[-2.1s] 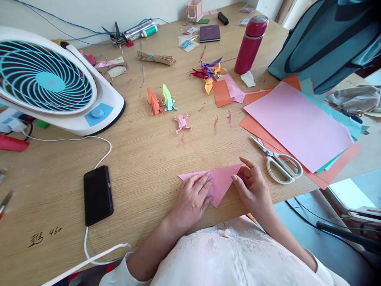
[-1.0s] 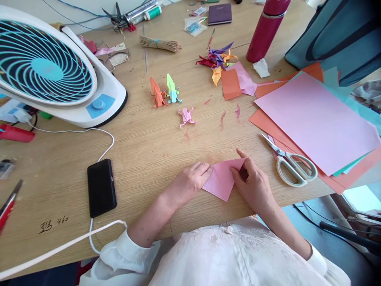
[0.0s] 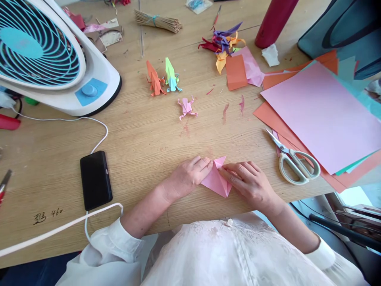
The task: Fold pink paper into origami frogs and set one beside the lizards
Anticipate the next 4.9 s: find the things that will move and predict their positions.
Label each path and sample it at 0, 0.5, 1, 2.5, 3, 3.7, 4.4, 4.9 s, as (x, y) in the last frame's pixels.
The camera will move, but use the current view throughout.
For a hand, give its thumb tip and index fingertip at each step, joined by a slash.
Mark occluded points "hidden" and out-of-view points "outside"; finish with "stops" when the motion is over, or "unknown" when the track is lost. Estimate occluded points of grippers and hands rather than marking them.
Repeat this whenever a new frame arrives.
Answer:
left hand: (207, 170)/(214, 164) (213, 174)/(212, 169) (213, 175)/(214, 166) (212, 175)/(214, 166) (211, 176)/(215, 167) (209, 174)/(214, 168) stops
right hand: (232, 178)/(217, 171) (234, 183)/(218, 175) (235, 183)/(217, 178) (235, 185)/(221, 178) (236, 186)/(220, 180) stops

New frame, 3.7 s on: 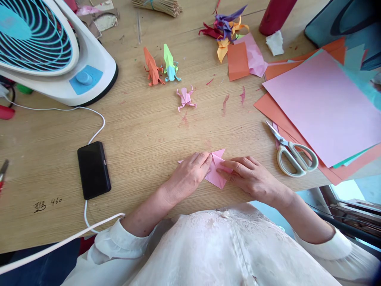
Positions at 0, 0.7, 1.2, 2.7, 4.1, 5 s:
left hand: (207, 166)/(212, 160) (206, 168)/(217, 155) (205, 168)/(215, 155) (207, 171)/(217, 161) (223, 179)/(218, 167) (222, 179)/(218, 168)
right hand: (233, 179)/(218, 172) (233, 179)/(216, 172) (232, 180)/(216, 172) (233, 195)/(220, 187) (228, 168)/(226, 168) (243, 175)/(226, 169)

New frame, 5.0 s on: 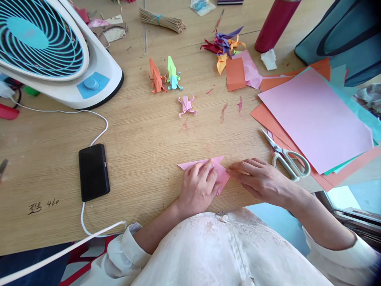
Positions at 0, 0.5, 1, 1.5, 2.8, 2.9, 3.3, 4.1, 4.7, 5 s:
pink folded origami paper: (216, 173) (217, 173) (216, 173) (216, 173) (209, 177) stops
left hand: (220, 183)/(216, 172) (219, 182)/(216, 172) (218, 185)/(217, 172) (218, 190)/(217, 171) (213, 163)/(205, 154) (208, 159)/(204, 155) (216, 162)/(209, 159) (207, 159)/(207, 161) (207, 160)/(205, 160) (206, 158)/(202, 159)
right hand: (240, 180)/(224, 174) (247, 185)/(234, 181) (241, 185)/(228, 178) (237, 185)/(225, 176) (224, 183)/(211, 175) (225, 184)/(212, 175) (225, 182)/(212, 174) (224, 176)/(216, 172) stops

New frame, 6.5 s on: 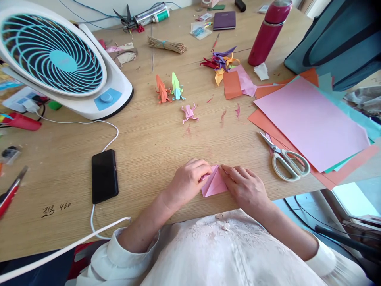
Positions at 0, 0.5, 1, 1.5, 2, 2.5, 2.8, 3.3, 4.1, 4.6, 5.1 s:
left hand: (210, 174)/(213, 177) (210, 185)/(217, 180) (211, 188)/(217, 183) (210, 189)/(217, 182) (211, 191)/(217, 183) (209, 193)/(221, 189) (210, 196)/(218, 189) (207, 198)/(219, 189) (207, 200)/(218, 190) (207, 199)/(218, 191) (205, 188)/(216, 178)
right hand: (229, 179)/(221, 169) (227, 179)/(218, 170) (219, 183)/(216, 174) (225, 186)/(216, 180) (225, 191)/(217, 181) (226, 191)/(218, 180) (226, 190)/(218, 182) (227, 191)/(219, 183) (230, 209)/(218, 201) (227, 212)/(218, 205) (229, 213)/(219, 207)

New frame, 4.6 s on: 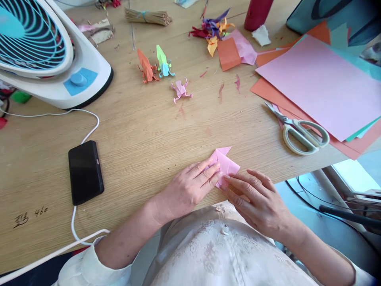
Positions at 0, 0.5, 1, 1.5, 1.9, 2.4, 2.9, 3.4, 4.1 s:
left hand: (209, 186)/(222, 174) (206, 172)/(218, 160) (208, 167)/(217, 156) (217, 166)/(218, 154) (215, 167)/(222, 157) (220, 167)/(225, 154) (215, 168)/(222, 156) (206, 181)/(214, 172) (202, 163)/(210, 162)

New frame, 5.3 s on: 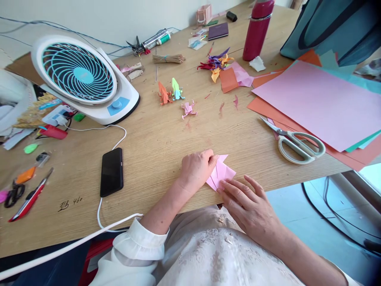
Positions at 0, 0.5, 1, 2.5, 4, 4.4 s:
pink folded origami paper: (219, 172) (220, 172) (221, 170) (211, 176) (209, 179) (209, 179)
left hand: (216, 156)/(210, 164) (218, 161)/(218, 163) (221, 179)/(223, 166) (208, 187)/(214, 182) (198, 165)/(212, 166) (196, 165)/(210, 168)
right hand: (230, 203)/(219, 195) (227, 204)/(220, 197) (226, 205)/(218, 195) (223, 177)/(213, 168) (217, 188)/(209, 177) (217, 188)/(209, 176)

